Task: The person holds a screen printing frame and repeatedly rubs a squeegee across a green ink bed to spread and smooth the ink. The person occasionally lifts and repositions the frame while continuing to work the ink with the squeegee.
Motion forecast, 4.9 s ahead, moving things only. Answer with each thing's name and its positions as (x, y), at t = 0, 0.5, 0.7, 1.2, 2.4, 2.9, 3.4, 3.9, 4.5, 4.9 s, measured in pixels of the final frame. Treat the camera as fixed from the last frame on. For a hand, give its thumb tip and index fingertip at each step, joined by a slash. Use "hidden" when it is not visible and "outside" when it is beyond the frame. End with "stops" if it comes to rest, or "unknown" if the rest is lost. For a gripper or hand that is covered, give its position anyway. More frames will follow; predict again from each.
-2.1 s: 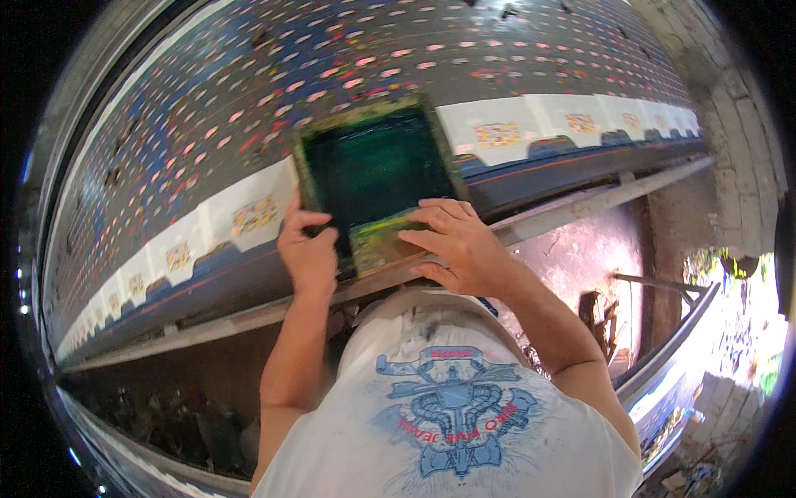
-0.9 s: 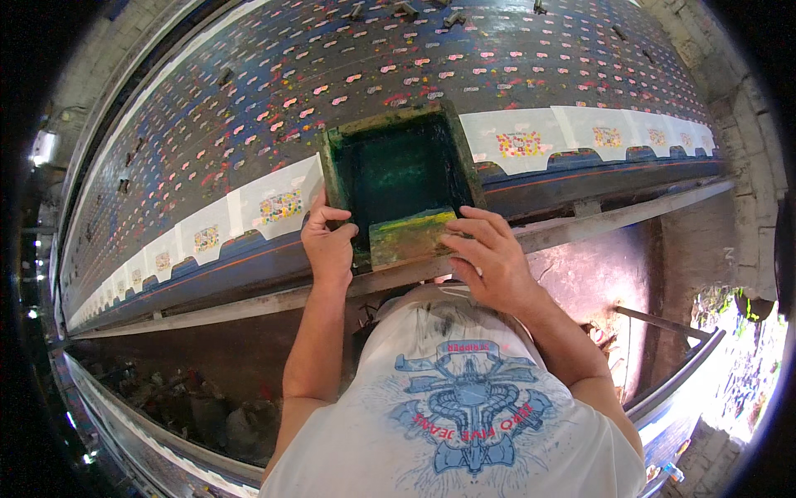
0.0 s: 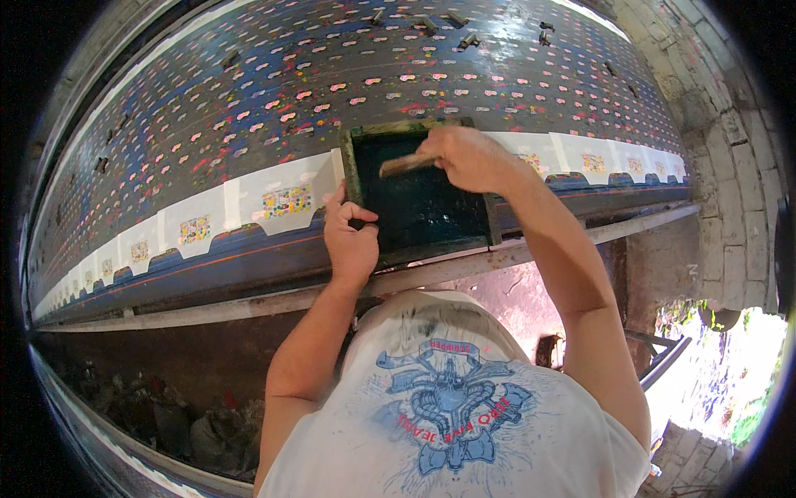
wooden screen printing frame with green ink: (419, 193) (417, 193) (414, 190) (445, 177) (525, 177) (527, 177) (510, 177) (517, 178) (516, 179) (524, 175)
ink-stained wooden squeegee: (419, 159) (417, 202) (419, 239) (457, 235) (533, 224) (534, 223) (538, 213) (526, 164) (530, 199) (541, 223)
left hand: (370, 227)/(370, 222) (369, 231)/(372, 224) (367, 230)/(368, 222) (388, 214)/(386, 208) (470, 209)/(471, 203) stops
right hand: (442, 161)/(426, 157) (449, 213)/(420, 197) (450, 249)/(422, 232) (517, 224)/(509, 204) (586, 227)/(571, 208) (573, 223)/(576, 205) (549, 228)/(542, 216) (542, 166)/(531, 161) (547, 210)/(529, 196) (558, 230)/(557, 204)

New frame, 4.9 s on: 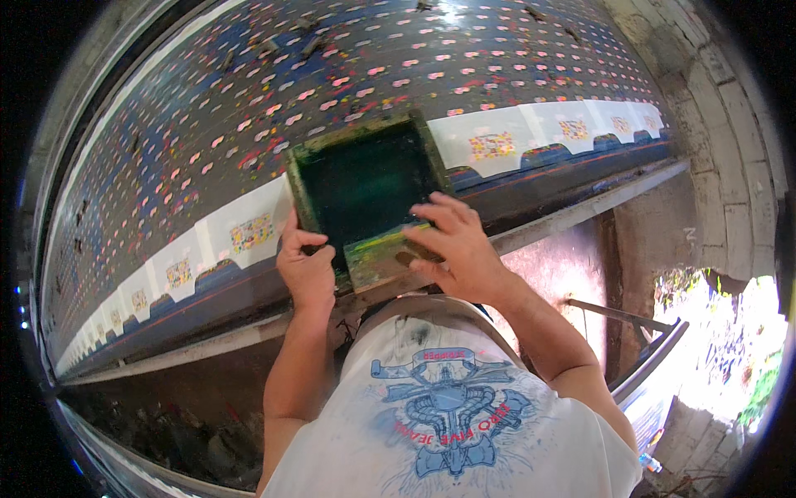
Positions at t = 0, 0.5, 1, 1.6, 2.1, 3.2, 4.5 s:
wooden screen printing frame with green ink: (371, 197) (471, 164) (497, 162) (487, 164) (495, 165) (498, 156) (578, 142)
ink-stained wooden squeegee: (389, 256) (488, 218) (512, 212) (514, 211) (487, 114) (514, 211) (588, 184)
left hand: (327, 248)/(321, 242) (416, 208)/(418, 202) (445, 206)/(444, 201) (448, 203)/(447, 199) (444, 195)/(438, 175) (449, 205)/(447, 170) (538, 180)/(536, 158)
right hand: (420, 258)/(411, 227) (536, 213)/(535, 188) (559, 212)/(556, 190) (526, 224)/(516, 209) (507, 118)/(489, 110) (558, 196)/(557, 173) (623, 189)/(624, 171)

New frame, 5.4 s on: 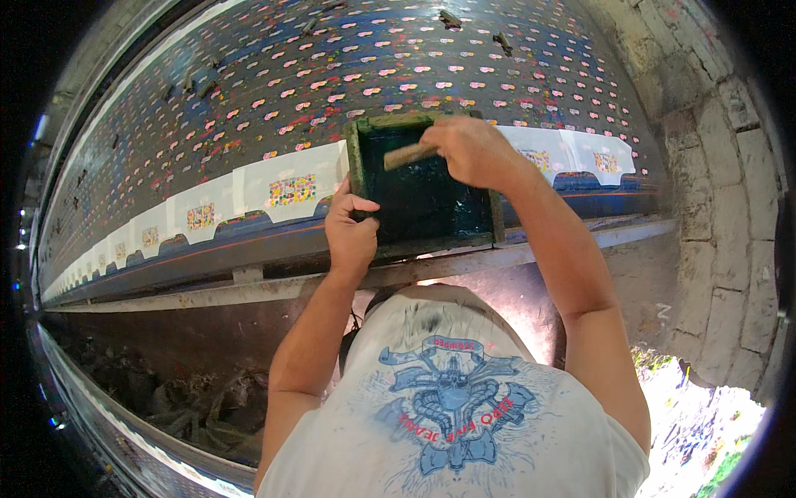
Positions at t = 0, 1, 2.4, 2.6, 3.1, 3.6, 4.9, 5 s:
wooden screen printing frame with green ink: (422, 186) (420, 185) (534, 176) (533, 176) (519, 173) (526, 177) (582, 172) (593, 173)
ink-stained wooden squeegee: (419, 152) (427, 240) (538, 227) (539, 227) (538, 218) (528, 134) (586, 214) (598, 214)
left hand: (375, 222)/(373, 208) (367, 220)/(369, 209) (476, 215)/(477, 199) (474, 216)/(474, 200) (478, 210)/(480, 197) (484, 207)/(489, 197) (538, 195)/(544, 184) (552, 194)/(558, 184)
right hand: (444, 152)/(431, 145) (443, 265)/(434, 235) (586, 238)/(589, 217) (584, 240)/(587, 219) (554, 228)/(543, 213) (545, 144)/(525, 130) (617, 220)/(619, 201) (626, 220)/(628, 201)

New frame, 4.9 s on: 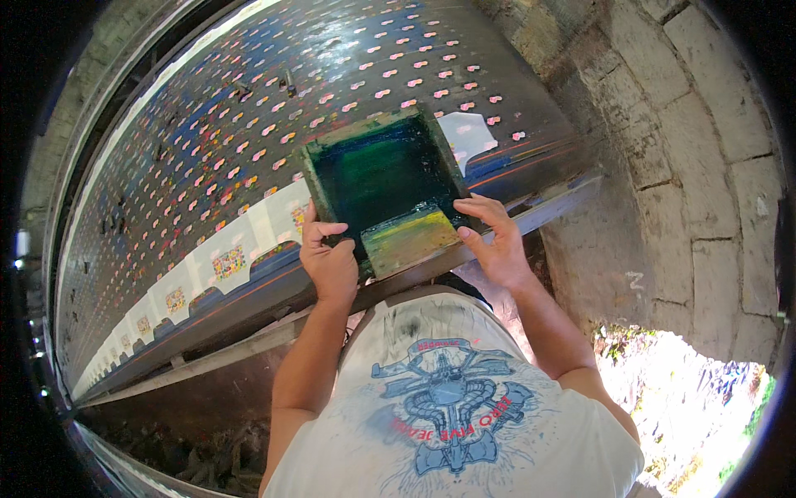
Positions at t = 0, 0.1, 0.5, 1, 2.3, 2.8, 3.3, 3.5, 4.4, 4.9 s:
wooden screen printing frame with green ink: (387, 193) (408, 185) (439, 175) (439, 172) (439, 175) (438, 172) (453, 172) (478, 219) (555, 235) (562, 215)
ink-stained wooden squeegee: (409, 242) (431, 233) (459, 223) (460, 223) (445, 187) (462, 218) (503, 220) (536, 260) (599, 250) (600, 209)
left hand: (347, 239)/(342, 229) (366, 231)/(362, 220) (393, 226)/(385, 213) (391, 227)/(382, 216) (406, 220)/(406, 211) (404, 221)/(401, 209) (445, 264)/(427, 268) (494, 314)/(476, 329) (577, 304)/(575, 317) (598, 275)/(596, 277)
right hand: (460, 232)/(458, 205) (480, 224)/(479, 197) (513, 217)/(508, 193) (506, 224)/(502, 200) (474, 190)/(445, 183) (486, 226)/(473, 199) (530, 146)/(495, 140) (538, 174)/(493, 177) (588, 188)/(549, 190) (569, 149)/(536, 159)

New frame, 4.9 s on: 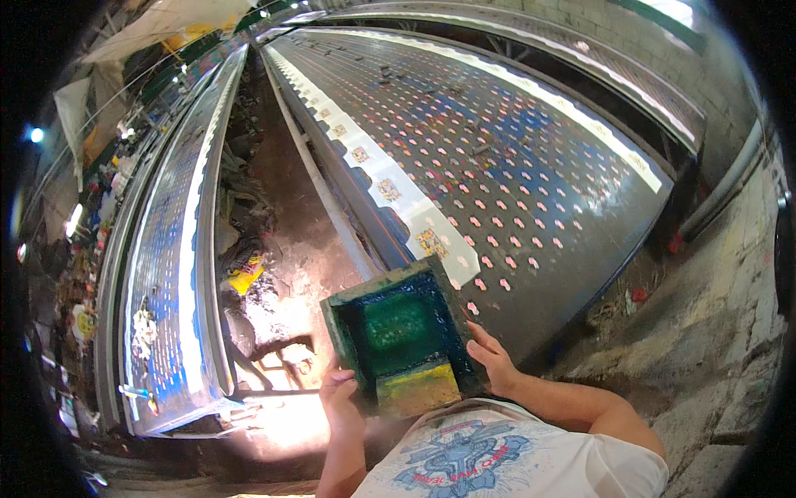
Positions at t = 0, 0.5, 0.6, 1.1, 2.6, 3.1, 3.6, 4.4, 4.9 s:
wooden screen printing frame with green ink: (400, 336) (424, 324) (436, 315) (499, 287) (617, 190) (641, 169) (667, 157) (662, 154) (678, 197)
ink-stained wooden squeegee: (418, 390) (449, 374) (462, 366) (525, 335) (636, 222) (659, 197) (684, 179) (680, 165) (687, 193)
left hand: (354, 383)/(350, 375) (382, 378)/(378, 363) (396, 374)/(391, 358) (467, 346)/(461, 332) (602, 215)/(600, 209) (634, 187)/(629, 183) (665, 174)/(663, 170) (673, 181)/(663, 178) (695, 225)/(693, 233)
right hand: (467, 342)/(458, 323) (495, 317)/(483, 300) (506, 307)/(491, 293) (555, 280)/(542, 268) (650, 195)/(634, 192) (667, 176)/(650, 175) (687, 158)/(671, 160) (668, 133)/(655, 141) (673, 164)/(660, 172)

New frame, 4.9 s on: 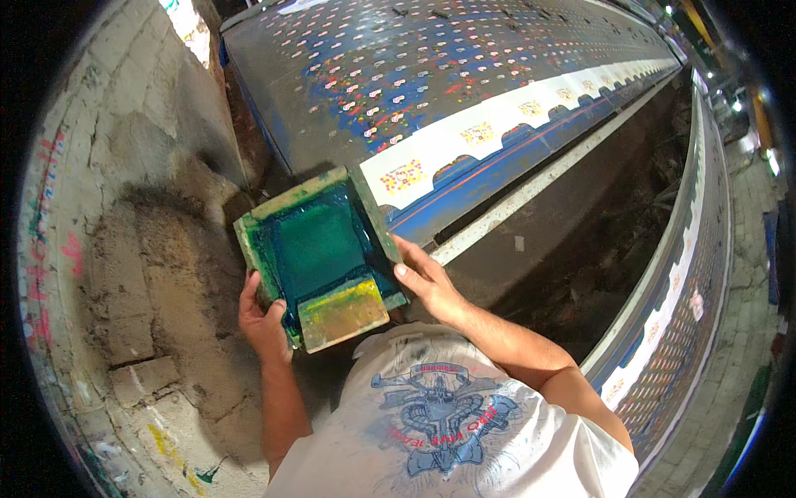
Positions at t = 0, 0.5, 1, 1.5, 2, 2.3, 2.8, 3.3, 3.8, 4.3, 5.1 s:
wooden screen printing frame with green ink: (321, 255) (395, 191) (404, 191) (404, 188) (401, 189) (400, 185) (394, 186) (395, 187) (409, 174) (476, 143) (453, 147)
ink-stained wooden squeegee: (343, 314) (429, 232) (432, 227) (437, 224) (428, 221) (408, 194) (390, 182) (418, 233) (433, 224) (493, 177) (514, 166)
left hand: (280, 304)/(258, 273) (364, 231)/(362, 212) (370, 230)/(370, 223) (376, 227)/(377, 223) (369, 232)/(352, 211) (356, 228)/(342, 210) (353, 232)/(347, 216) (363, 234)/(346, 209) (370, 226)/(365, 207) (436, 180)/(433, 164) (430, 185)/(425, 170)
right hand: (395, 266)/(391, 238) (458, 182)/(458, 174) (463, 185)/(460, 173) (475, 191)/(471, 170) (451, 225)/(430, 218) (425, 186)/(409, 188) (405, 187)/(387, 185) (438, 245)/(420, 231) (477, 198)/(468, 178) (531, 166)/(523, 146) (533, 174)/(525, 159)

